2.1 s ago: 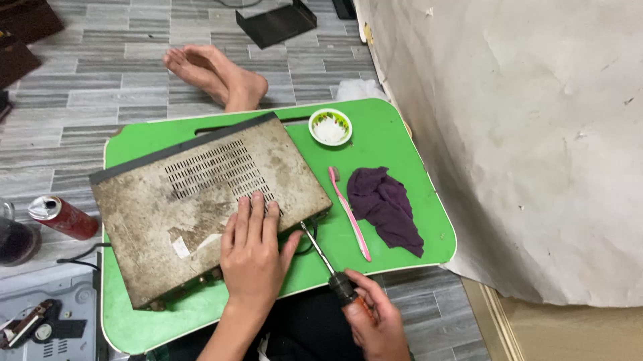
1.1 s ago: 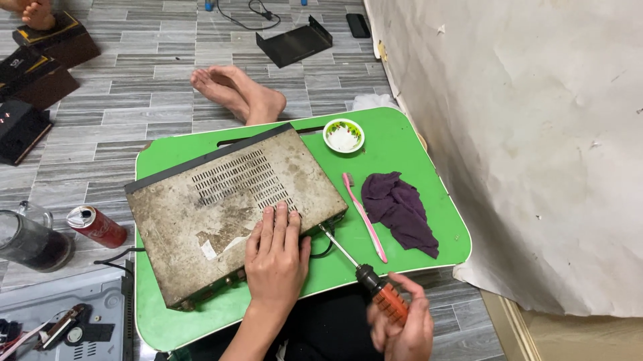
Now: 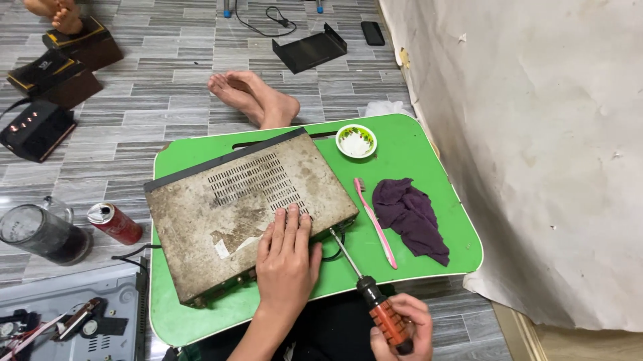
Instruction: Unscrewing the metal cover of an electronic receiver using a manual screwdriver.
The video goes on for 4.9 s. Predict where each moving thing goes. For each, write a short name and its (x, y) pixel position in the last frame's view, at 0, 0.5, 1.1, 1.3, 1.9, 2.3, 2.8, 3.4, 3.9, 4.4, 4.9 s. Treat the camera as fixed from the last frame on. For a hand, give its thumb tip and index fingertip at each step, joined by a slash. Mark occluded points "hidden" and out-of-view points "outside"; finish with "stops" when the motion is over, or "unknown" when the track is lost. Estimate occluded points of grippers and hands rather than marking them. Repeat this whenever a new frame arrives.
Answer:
left hand: (316, 244)/(304, 216) (342, 264)/(351, 260) (345, 252)/(357, 248) (345, 247)/(354, 245) (337, 240)/(347, 232) (323, 233)/(335, 230) (323, 234)/(333, 230) (324, 236)/(336, 233) (334, 243)/(340, 234) (339, 245)/(347, 234) (340, 244)/(348, 232)
right hand: (377, 330)/(399, 309) (374, 333)/(392, 317) (378, 329)/(395, 314) (372, 333)/(414, 298) (400, 324)/(423, 289) (377, 316)/(395, 305) (378, 323)/(392, 314) (378, 325)/(391, 313) (386, 323)/(395, 298) (410, 313)/(385, 305) (401, 314)/(377, 322)

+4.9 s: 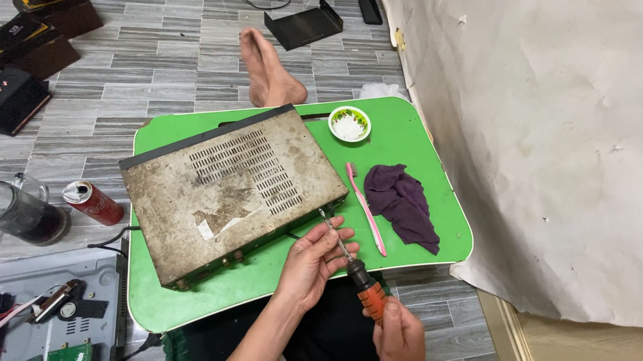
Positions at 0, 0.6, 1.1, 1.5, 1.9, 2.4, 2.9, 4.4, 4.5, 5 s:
left hand: (333, 233)/(341, 222) (330, 230)/(338, 218) (329, 228)/(334, 215) (328, 226)/(330, 213) (329, 227)/(329, 213) (329, 226)/(330, 212) (328, 225)/(329, 210) (327, 225)/(327, 210) (326, 224)/(327, 210) (323, 235)/(320, 219)
right hand: (391, 305)/(367, 312) (386, 304)/(369, 303) (395, 300)/(370, 307) (379, 306)/(380, 290) (377, 304)/(387, 285) (386, 299)/(378, 289) (366, 313)/(398, 276) (385, 301)/(376, 297) (366, 312)/(392, 279) (360, 305)/(383, 277)

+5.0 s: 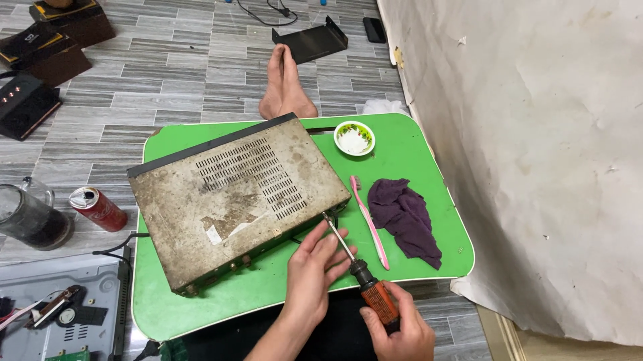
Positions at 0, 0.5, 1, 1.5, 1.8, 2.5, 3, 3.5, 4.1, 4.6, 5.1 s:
orange and black handled screwdriver: (363, 275) (366, 273) (368, 274) (371, 268) (365, 271) (366, 273) (329, 311) (318, 311) (306, 314) stops
dirty metal electronic receiver: (239, 202) (244, 198) (246, 200) (248, 197) (245, 198) (246, 196) (244, 199) (246, 198) stops
left hand: (330, 240)/(326, 225) (285, 164)/(256, 135) (288, 164)/(256, 139) (288, 162)/(257, 134) (287, 162)/(253, 142) (288, 163)/(255, 136) (286, 166)/(253, 137) (271, 211)/(259, 179) (278, 277)/(242, 241) (284, 279)/(242, 245) (285, 278)/(242, 245)
right hand: (364, 311)/(388, 284) (366, 299)/(376, 268) (374, 283)/(355, 277) (367, 292)/(376, 259) (362, 290)/(364, 255) (364, 289)/(363, 257) (326, 350)/(336, 296) (324, 336)/(321, 300) (315, 336)/(313, 298) stops

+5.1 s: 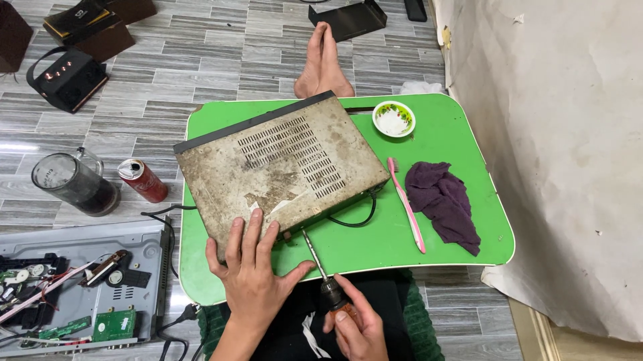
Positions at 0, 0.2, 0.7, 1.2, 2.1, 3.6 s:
orange and black handled screwdriver: (333, 295) (334, 293) (336, 291) (340, 288) (369, 285) (374, 281)
dirty metal electronic receiver: (281, 174) (282, 174) (279, 175) (284, 172) (283, 189) (297, 186)
left hand: (314, 258)/(274, 223) (312, 257)/(274, 220) (276, 252)/(255, 223) (209, 154)/(199, 143) (272, 162)/(233, 146) (310, 208)/(294, 172)
right hand: (338, 316)/(338, 280) (334, 319)/(338, 279) (357, 302)/(333, 276) (359, 298)/(338, 274) (380, 293)/(366, 280) (399, 297)/(394, 288)

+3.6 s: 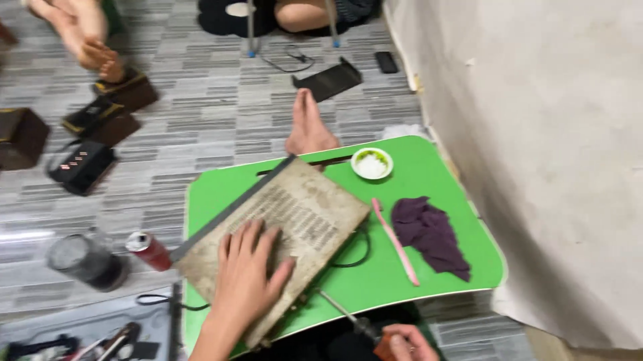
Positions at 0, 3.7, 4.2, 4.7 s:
orange and black handled screwdriver: (368, 330) hidden (360, 343) (367, 338)
left hand: (289, 264)/(271, 231) (301, 297)/(285, 261) (300, 297)/(287, 263) (307, 295)/(290, 259)

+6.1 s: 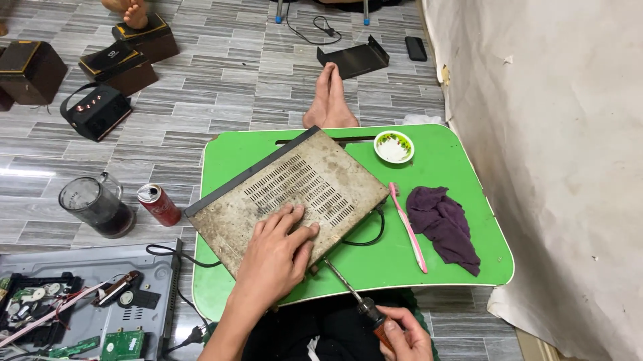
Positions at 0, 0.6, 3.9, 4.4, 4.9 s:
right hand: (385, 325)/(378, 313) (420, 317)/(390, 306) (372, 338)/(384, 310) unknown

